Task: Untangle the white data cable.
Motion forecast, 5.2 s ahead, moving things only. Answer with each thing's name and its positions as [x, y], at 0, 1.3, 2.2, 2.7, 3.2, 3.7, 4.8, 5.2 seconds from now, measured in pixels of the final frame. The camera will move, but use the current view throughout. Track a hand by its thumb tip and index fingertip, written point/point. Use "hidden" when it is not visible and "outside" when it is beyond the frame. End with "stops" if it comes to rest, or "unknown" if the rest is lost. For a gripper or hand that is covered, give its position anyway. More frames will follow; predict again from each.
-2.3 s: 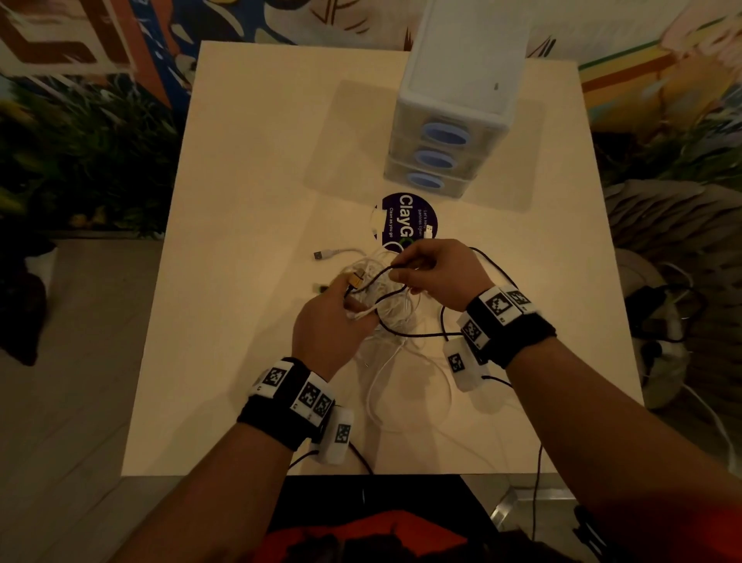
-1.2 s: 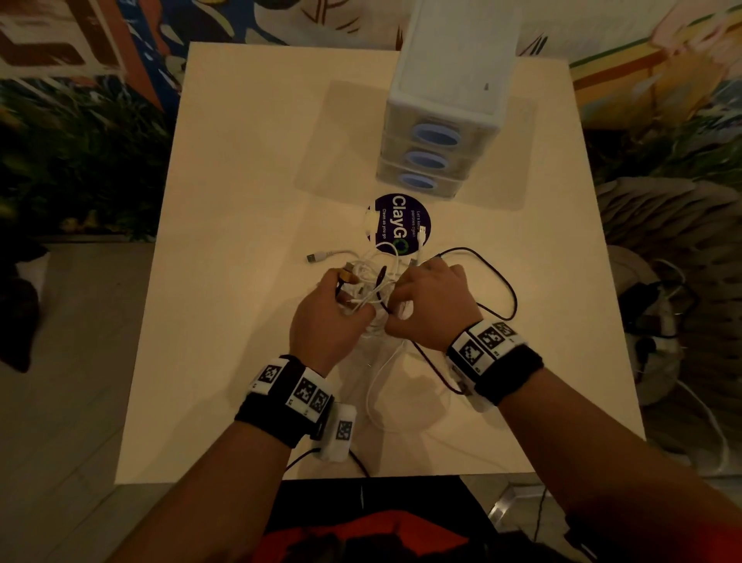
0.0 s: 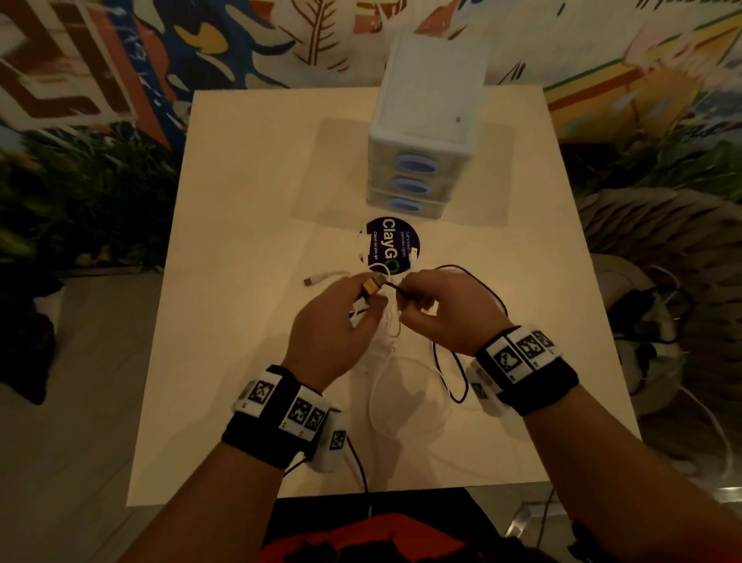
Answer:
black USB cables: [398, 289] [399, 291] [335, 267] [371, 293] [370, 318] [356, 330] [391, 339] [372, 300]
tangled white data cable: [383, 313] [375, 360] stops
left hand: [380, 296]/[383, 273] [409, 271]/[404, 311] [307, 220]/[325, 264] [344, 259]/[349, 297] [350, 250]/[358, 285] [342, 259]/[347, 295] [403, 285]/[412, 295] [329, 233]/[343, 267]
right hand: [402, 304]/[400, 304] [404, 332]/[401, 293] [525, 293]/[516, 331] [477, 301]/[490, 326] [436, 397]/[448, 341] [377, 376]/[377, 332] [436, 302]/[424, 318] [412, 334]/[415, 362]

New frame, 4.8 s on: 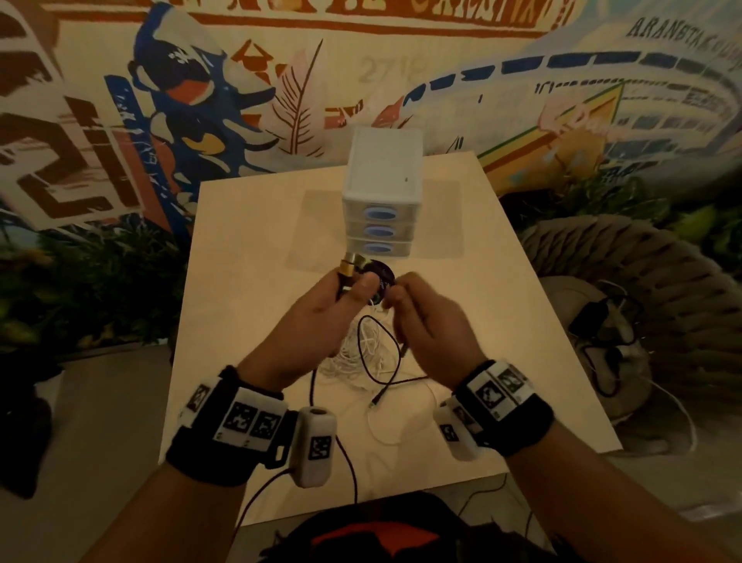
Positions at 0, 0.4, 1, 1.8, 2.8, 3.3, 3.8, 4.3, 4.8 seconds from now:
black USB cables: [369, 318] [353, 299] [358, 378] [371, 336] [358, 312] [367, 328] [381, 353] [358, 395] [360, 363]
left hand: [370, 275]/[380, 287] [319, 252]/[330, 273] [319, 257]/[322, 279] [364, 299]/[375, 326] [325, 282]/[328, 293] [359, 300]/[356, 314] [378, 358]/[374, 359] [391, 361]/[389, 359] [329, 283]/[353, 305]
right hand: [395, 288]/[390, 304] [387, 325]/[393, 347] [512, 363]/[509, 402] [403, 375]/[375, 381] [468, 352]/[474, 374] [475, 460]/[485, 508] [466, 524]/[472, 488] [403, 367]/[399, 395] [420, 514]/[429, 530]

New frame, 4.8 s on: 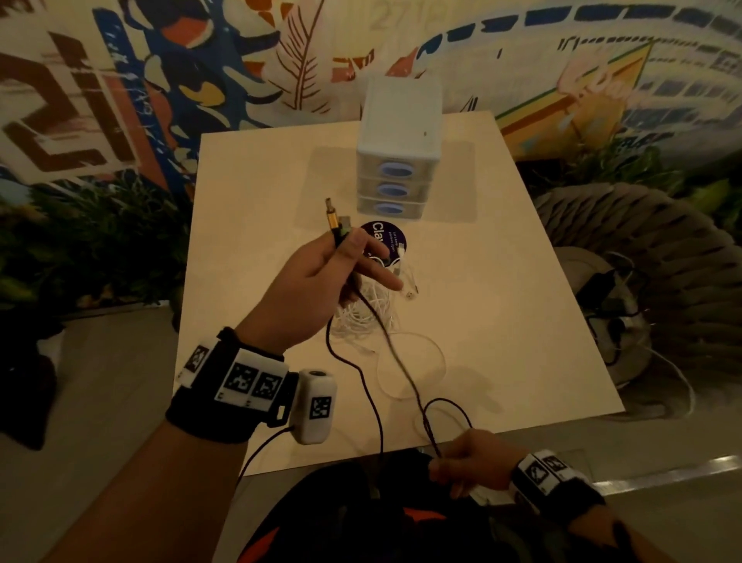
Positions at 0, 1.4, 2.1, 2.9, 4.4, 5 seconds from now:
black USB cables: [377, 319] [371, 346] [350, 355] [347, 370] [337, 374] [348, 382]
tangled white data cable: [371, 309] [371, 309] [371, 302] [369, 299] [355, 298] [359, 293]
left hand: [354, 230]/[377, 256] [384, 278]/[391, 290] [353, 262]/[355, 293] [358, 286]/[362, 312] [322, 314]/[320, 309] [349, 310]/[344, 310]
right hand: [429, 466]/[437, 480] [367, 255]/[349, 216] [381, 326]/[405, 332] [463, 309]/[469, 314] [405, 301]/[394, 302] [376, 320]/[377, 327]

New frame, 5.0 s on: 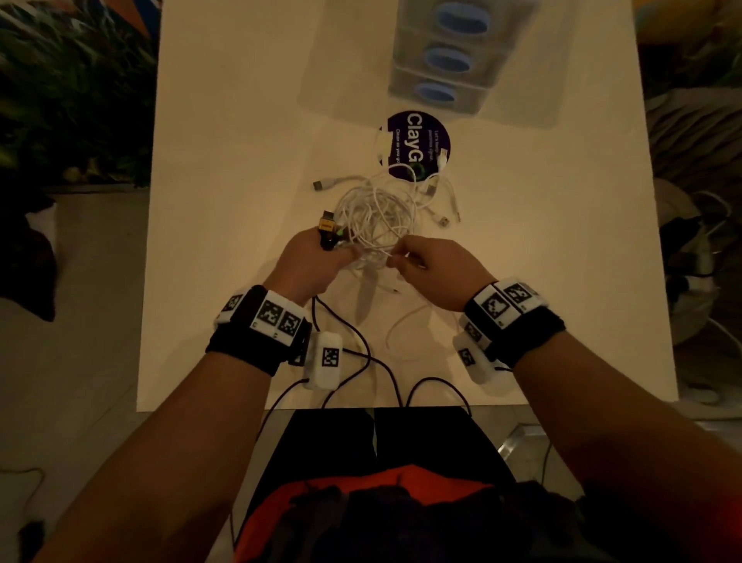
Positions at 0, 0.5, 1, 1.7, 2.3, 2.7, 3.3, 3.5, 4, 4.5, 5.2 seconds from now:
black USB cables: [350, 327] [352, 325] [351, 314] [350, 317] [353, 316] [357, 317] [354, 301] [359, 298] [362, 293] [376, 314] [374, 296]
tangled white data cable: [377, 218] [374, 219] [373, 216] [373, 213] [370, 219] [383, 213] [386, 218] [387, 216] [388, 218] [398, 224] [390, 223]
left hand: [361, 238]/[355, 235] [350, 229]/[347, 240] [338, 198]/[343, 231] [373, 233]/[367, 224] [350, 224]/[340, 216] [381, 219]/[382, 208] [321, 172]/[323, 181] [331, 177]/[333, 184] [345, 181]/[343, 181] [412, 217]/[414, 216] [333, 159]/[365, 179]
right hand: [394, 257]/[395, 264] [391, 249]/[385, 250] [387, 240]/[384, 245] [389, 234]/[383, 233] [402, 212]/[387, 231] [402, 212]/[400, 240] [442, 198]/[444, 217] [431, 215]/[462, 178] [413, 188]/[417, 184] [404, 172]/[400, 182] [411, 235]/[419, 231]

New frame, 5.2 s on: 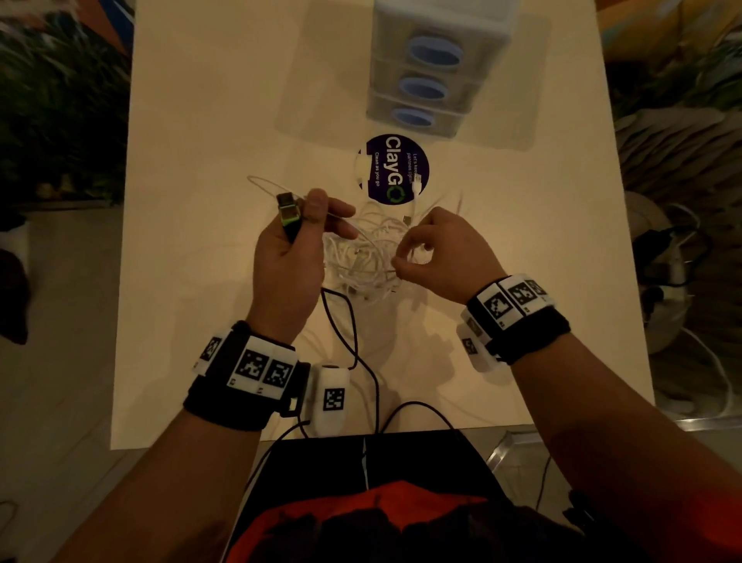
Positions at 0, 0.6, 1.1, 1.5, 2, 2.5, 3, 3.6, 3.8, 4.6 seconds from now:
black USB cables: [354, 331] [356, 332] [366, 339] [363, 334] [341, 333] [328, 327] [342, 322] stops
tangled white data cable: [369, 253] [363, 252] [381, 246] [372, 259] [352, 261] [345, 269] [352, 268] [365, 261] [363, 262] [374, 263]
left hand: [308, 195]/[342, 213] [286, 186]/[328, 205] [379, 251]/[382, 234] [356, 224]/[377, 234] [281, 220]/[294, 261] [272, 220]/[274, 262] [317, 218]/[318, 231] [297, 209]/[311, 226] [288, 208]/[303, 225] [285, 197]/[303, 210]
right hand: [392, 262]/[399, 256] [389, 276]/[379, 266] [420, 202]/[407, 218] [393, 259]/[371, 235] [386, 248]/[382, 249] [331, 236]/[334, 221] [333, 237]/[332, 228] [393, 224]/[376, 214] [395, 218]/[381, 215] [421, 253]/[413, 250]

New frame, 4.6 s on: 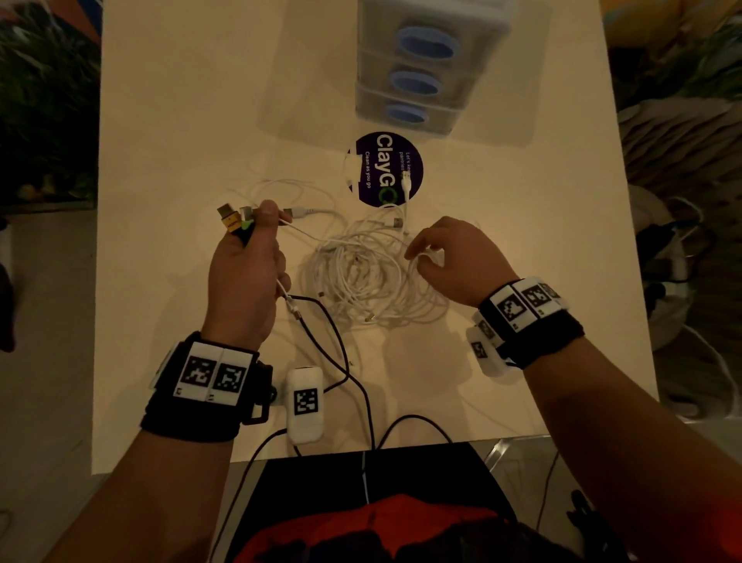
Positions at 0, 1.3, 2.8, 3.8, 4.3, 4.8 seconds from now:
black USB cables: [336, 339] [360, 345] [354, 345] [343, 338] [354, 349] [360, 356]
tangled white data cable: [365, 273] [380, 262] [383, 249] [363, 264] [364, 267] [385, 259]
left hand: [267, 206]/[286, 219] [359, 251]/[362, 243] [370, 247]/[367, 235] [329, 209]/[328, 206] [350, 222]/[356, 212] [379, 256]/[373, 243]
right hand: [415, 260]/[407, 256] [413, 203]/[411, 200] [438, 202]/[436, 192] [382, 272]/[390, 199] [363, 245]/[373, 241] [389, 188]/[387, 198]

